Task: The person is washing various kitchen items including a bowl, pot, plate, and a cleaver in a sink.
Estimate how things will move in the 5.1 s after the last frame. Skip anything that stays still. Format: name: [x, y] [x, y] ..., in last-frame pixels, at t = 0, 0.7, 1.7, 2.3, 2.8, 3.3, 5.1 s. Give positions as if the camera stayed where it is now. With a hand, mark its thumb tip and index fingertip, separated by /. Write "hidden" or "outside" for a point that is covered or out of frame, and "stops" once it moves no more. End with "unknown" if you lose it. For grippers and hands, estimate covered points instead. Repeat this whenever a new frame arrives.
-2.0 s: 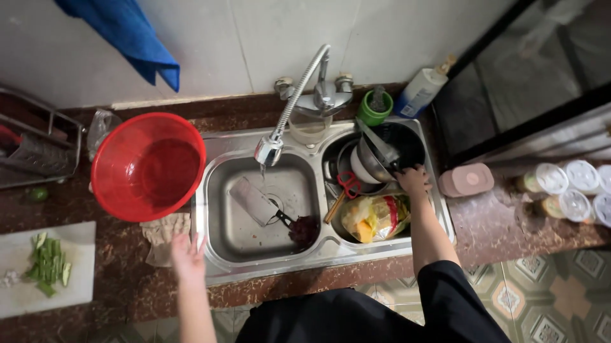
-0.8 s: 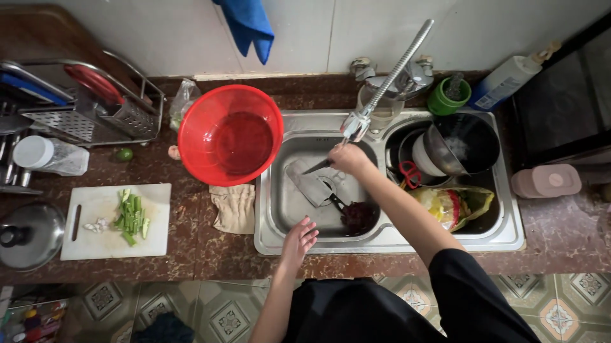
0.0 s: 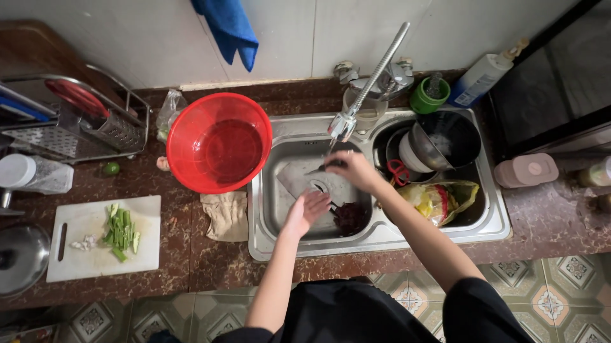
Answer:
black-handled kitchen knife: [325, 168] [330, 154] [340, 180] [322, 159] [322, 156] [300, 163] outside
left hand: [307, 189]/[320, 191] [330, 158]/[323, 157] [331, 175]/[333, 178] [320, 186]/[318, 185] [327, 163]/[320, 153] [308, 164]/[306, 156] outside
right hand: [328, 171]/[326, 163] [373, 201]/[357, 181] [373, 205]/[369, 193] [315, 147]/[325, 145] [357, 141]/[362, 127] [414, 97]/[398, 76] unknown

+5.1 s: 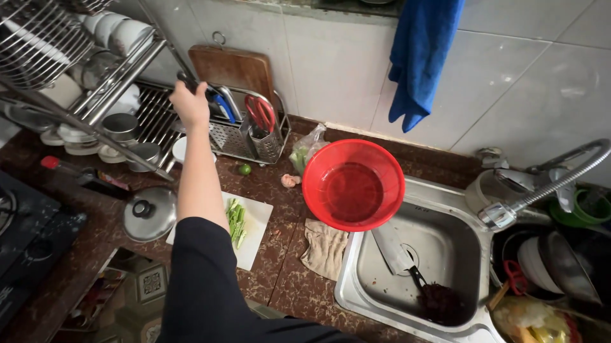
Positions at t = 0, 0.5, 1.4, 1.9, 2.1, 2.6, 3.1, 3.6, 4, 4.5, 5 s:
black-handled kitchen knife: [194, 89] [218, 102] [218, 102] [218, 102] hidden hidden hidden hidden hidden hidden hidden
black-handled cleaver: [396, 252] [396, 252] [409, 255] [409, 250] [421, 253] [437, 262] [452, 255] [471, 263] [468, 264] [453, 262] [422, 262]
flexible chrome faucet spout: [537, 195] [537, 195] [537, 195] [537, 195] [537, 195] [537, 195] [537, 195] [561, 211] [564, 215] [559, 211] [565, 206]
left hand: [204, 84]/[192, 85] [227, 123]/[216, 124] [313, 271]/[316, 263] [382, 284]/[384, 282] [438, 284]/[440, 298] [448, 274]/[446, 282] [450, 281]/[441, 287] [461, 279]/[447, 276] [437, 266]/[434, 264] [407, 256]/[419, 245] [408, 284]/[404, 287]

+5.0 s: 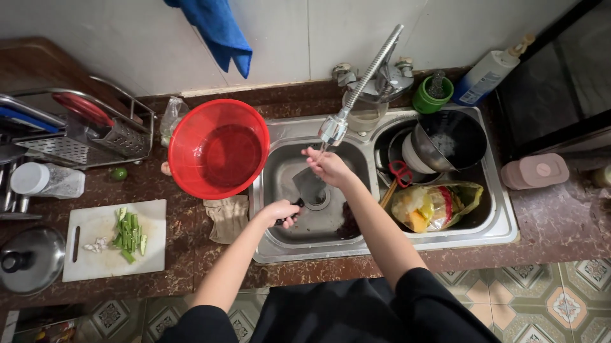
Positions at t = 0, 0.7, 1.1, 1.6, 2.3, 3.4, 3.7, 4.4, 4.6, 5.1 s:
black-handled cleaver: [307, 187] [318, 173] [320, 179] [315, 193] outside outside outside outside hidden hidden
left hand: [301, 211]/[299, 215] [314, 200]/[310, 203] [284, 198]/[286, 184] [290, 195]/[291, 195] outside outside outside outside outside [8, 129]/outside
right hand: [313, 148]/[304, 154] [388, 106]/[395, 89] [386, 112]/[380, 108] [388, 116]/[382, 111] [389, 110]/[380, 105] [397, 112]/[389, 110] [396, 112]/[389, 110] [396, 113]/[387, 111] [396, 121]/[388, 115] [403, 109]/[396, 106]

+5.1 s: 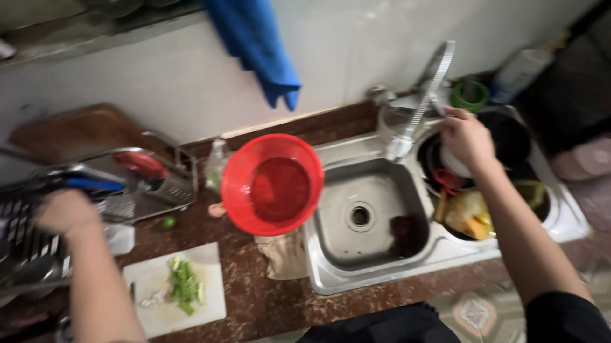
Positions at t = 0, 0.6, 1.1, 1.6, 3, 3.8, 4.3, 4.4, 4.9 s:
black inner cooking pot: [498, 140] [498, 140] [498, 140] [488, 145] [344, 224] [345, 219] [352, 223] stops
chrome faucet lever: [439, 101] [411, 99] [419, 92] stops
left hand: [71, 199]/[56, 198] [354, 268]/[343, 254] [378, 289]/[366, 274] [393, 290]/[379, 275] [360, 333]/[350, 318] [347, 322]/[338, 304] [392, 298]/[383, 281] [394, 297]/[385, 279] [406, 297]/[392, 281]
right hand: [445, 128]/[437, 126] [425, 119]/[415, 106] [506, 124]/[521, 108] [492, 166]/[486, 166] [375, 236]/[374, 213] [370, 233]/[382, 214] [444, 219]/[433, 215] [483, 183]/[478, 176] [476, 171]/[481, 167]

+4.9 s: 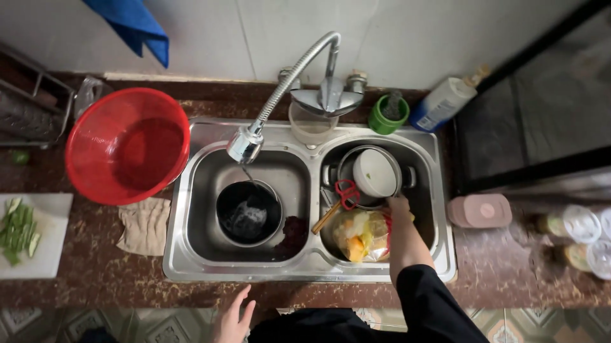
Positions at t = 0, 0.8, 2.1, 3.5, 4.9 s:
black inner cooking pot: [249, 212] [249, 212] [241, 205] [208, 205] [259, 185]
two-handled steel pot: [368, 176] [368, 176] [342, 210] [264, 197] [239, 213]
white bowl: [375, 173] [375, 173] [350, 201] [269, 192] hidden
red-handled scissors: [347, 194] [347, 194] [319, 241] hidden [203, 238]
wooden chopsticks: [327, 216] [327, 216] [287, 289] [206, 275] [181, 266]
left hand: [253, 301]/[247, 282] [254, 296]/[247, 277] [214, 227]/[214, 216] [172, 235]/[175, 225] [234, 206]/[236, 198]
right hand: [385, 191]/[392, 189] [389, 187]/[388, 186] [370, 227]/[369, 229] [278, 206]/[287, 198] [323, 217]/[323, 204]

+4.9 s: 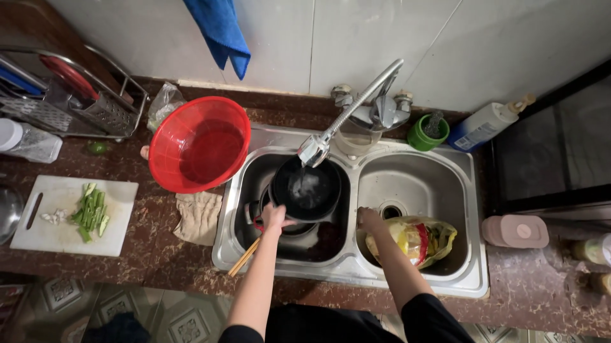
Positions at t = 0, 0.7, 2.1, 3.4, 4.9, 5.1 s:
black inner cooking pot: [305, 188] [306, 186] [287, 204] stops
white flat grater peeler: hidden [357, 186] [302, 171] [278, 190] [274, 154] [280, 159]
left hand: [283, 205]/[283, 198] [286, 197]/[277, 195] [272, 179]/[275, 175] [276, 207]/[259, 181] [275, 162]/[277, 153] [278, 167]/[280, 158]
right hand: [360, 225]/[359, 212] [381, 181]/[384, 178] [332, 174]/[326, 169] [289, 190]/[291, 177] [304, 185]/[302, 173] [303, 185]/[303, 174]

